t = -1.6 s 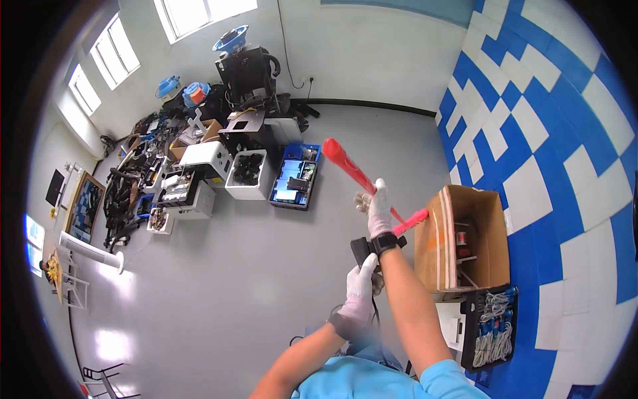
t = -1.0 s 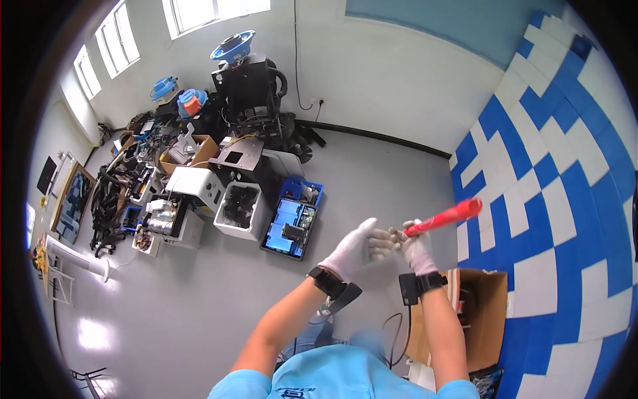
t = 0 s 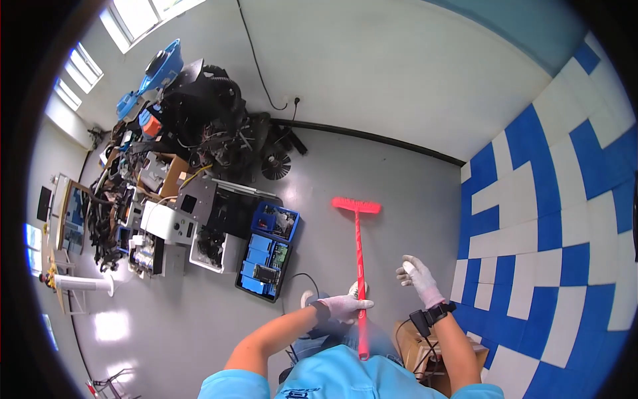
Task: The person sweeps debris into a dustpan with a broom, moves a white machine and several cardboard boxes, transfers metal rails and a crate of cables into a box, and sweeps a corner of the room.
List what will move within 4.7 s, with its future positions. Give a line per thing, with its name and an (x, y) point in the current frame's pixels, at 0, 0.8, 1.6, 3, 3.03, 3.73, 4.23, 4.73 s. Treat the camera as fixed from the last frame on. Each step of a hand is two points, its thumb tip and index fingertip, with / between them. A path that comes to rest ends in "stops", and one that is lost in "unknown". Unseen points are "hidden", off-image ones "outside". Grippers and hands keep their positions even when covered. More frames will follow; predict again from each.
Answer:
red broom: (360, 269) (356, 249) (363, 256) (385, 203) (381, 199) (396, 180) (372, 125) (401, 135)
left hand: (372, 297)/(366, 309) (362, 184)/(359, 180) (361, 176)/(358, 173) (283, 260)/(281, 261) (285, 255)/(283, 256) (292, 257)/(291, 259) (333, 257)/(331, 258) (343, 259)/(342, 262)
right hand: (406, 265)/(403, 260) (356, 234)/(353, 234) (372, 260)/(376, 253) (445, 278)/(452, 284) (445, 270)/(452, 277) (470, 213)/(475, 217) (432, 133)/(438, 135) (467, 150)/(472, 158)

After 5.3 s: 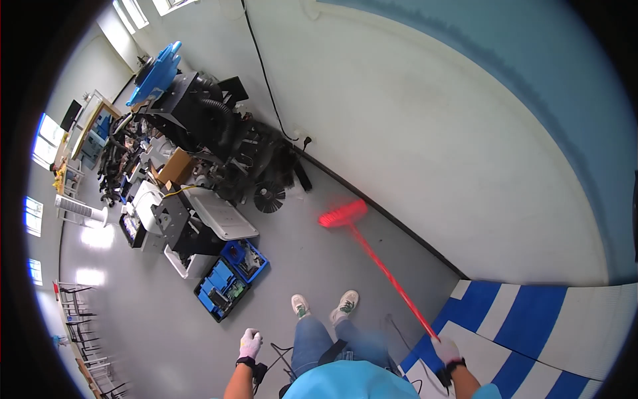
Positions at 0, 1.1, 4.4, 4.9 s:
red broom: (387, 272) (371, 212) (298, 218) (287, 256)
dusty brown-black roller brushes: (288, 172) (288, 172) (201, 292) (201, 311)
left hand: (257, 334)/(257, 333) (279, 221)/(278, 223) (220, 305)/(222, 308) (222, 319)/(226, 320)
right hand: (434, 338)/(437, 343) (494, 214)/(502, 207) (406, 145)/(409, 145) unknown

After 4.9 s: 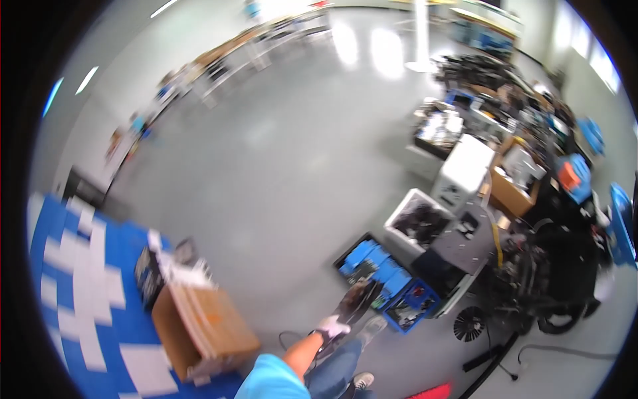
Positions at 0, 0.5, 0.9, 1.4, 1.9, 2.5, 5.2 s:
red broom: outside outside outside (268, 384) outside outside hidden
dusty brown-black roller brushes: (356, 302) (250, 387) outside (142, 365) (164, 343) hidden hidden
round black bristle brush: (470, 324) (470, 324) (470, 324) (470, 324) (470, 324) (470, 324) (456, 343)
left hand: (348, 329)/(345, 323) (289, 385)/(284, 377) outside (187, 378)/(189, 375) (187, 340)/(180, 335) (282, 338)/(274, 325) (449, 343)/(452, 340)

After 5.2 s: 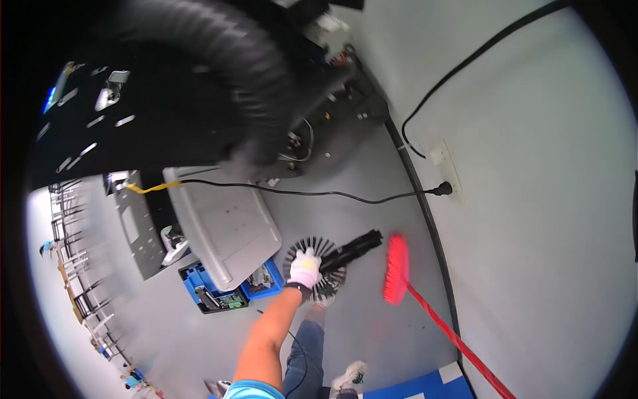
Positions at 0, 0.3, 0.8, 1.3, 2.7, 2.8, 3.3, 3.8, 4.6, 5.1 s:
red broom: hidden hidden hidden outside outside outside (400, 389) (430, 347) outside outside
black roller brush: (346, 253) (282, 348) outside outside hidden hidden hidden hidden hidden hidden
round black bristle brush: (314, 268) (265, 346) outside outside hidden hidden hidden hidden hidden hidden
left hand: (315, 271)/(315, 263) (276, 340)/(273, 330) outside outside outside outside unknown

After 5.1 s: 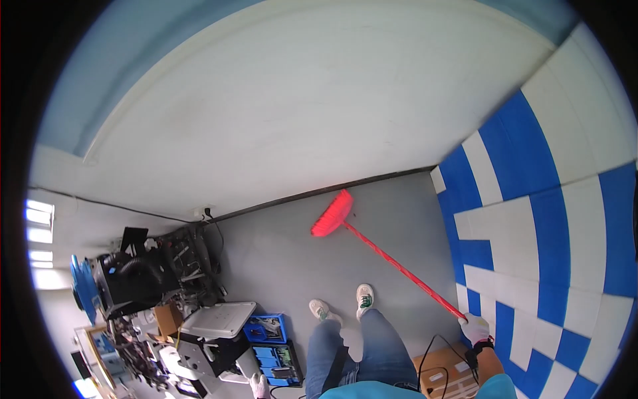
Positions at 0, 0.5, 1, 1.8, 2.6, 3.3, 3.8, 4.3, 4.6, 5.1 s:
red broom: (397, 265) (380, 317) (331, 319) (367, 396) (331, 379) (359, 384) (343, 309) (384, 319) (379, 381) (385, 313)
left hand: (263, 376)/(259, 374) (237, 364)/(232, 358) (232, 372)/(230, 368) (250, 391)/(248, 385) outside (244, 376)/(244, 369) (225, 355)/(224, 350) (246, 313)/(244, 303) (259, 317)/(257, 308) (248, 314)/(247, 306)
right hand: (461, 320)/(465, 320) (409, 398)/(412, 398) (374, 390)/(380, 383) outside outside outside (373, 350)/(375, 341) (389, 390)/(392, 384) outside (401, 385)/(406, 377)

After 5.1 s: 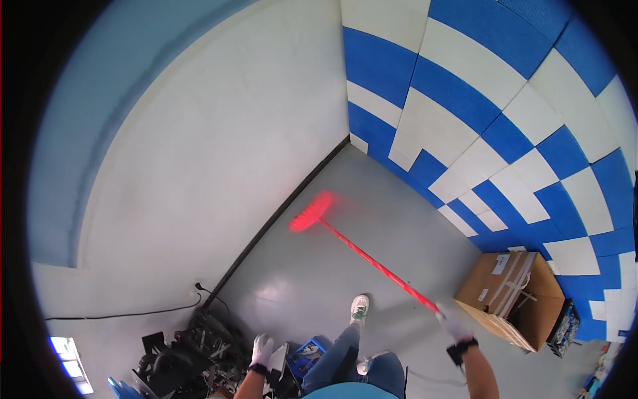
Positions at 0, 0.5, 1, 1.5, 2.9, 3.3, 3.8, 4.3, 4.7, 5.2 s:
red broom: (374, 262) (385, 216) (388, 206) (414, 248) (421, 354) (441, 343) (455, 331) (418, 393) (438, 347) (443, 356)
left hand: (270, 342)/(267, 337) (262, 360)/(258, 357) (266, 349)/(264, 345) (271, 343)/(267, 338) (289, 334)/(285, 328) (291, 318)/(287, 313) (282, 332)/(279, 323) (317, 354)/(313, 347) (331, 354)/(324, 344) outside
right hand: (439, 314)/(439, 305) (438, 261)/(439, 256) (435, 245)/(435, 242) (447, 314)/(449, 310) outside outside (427, 385)/(430, 380) outside outside (466, 388)/(464, 379)

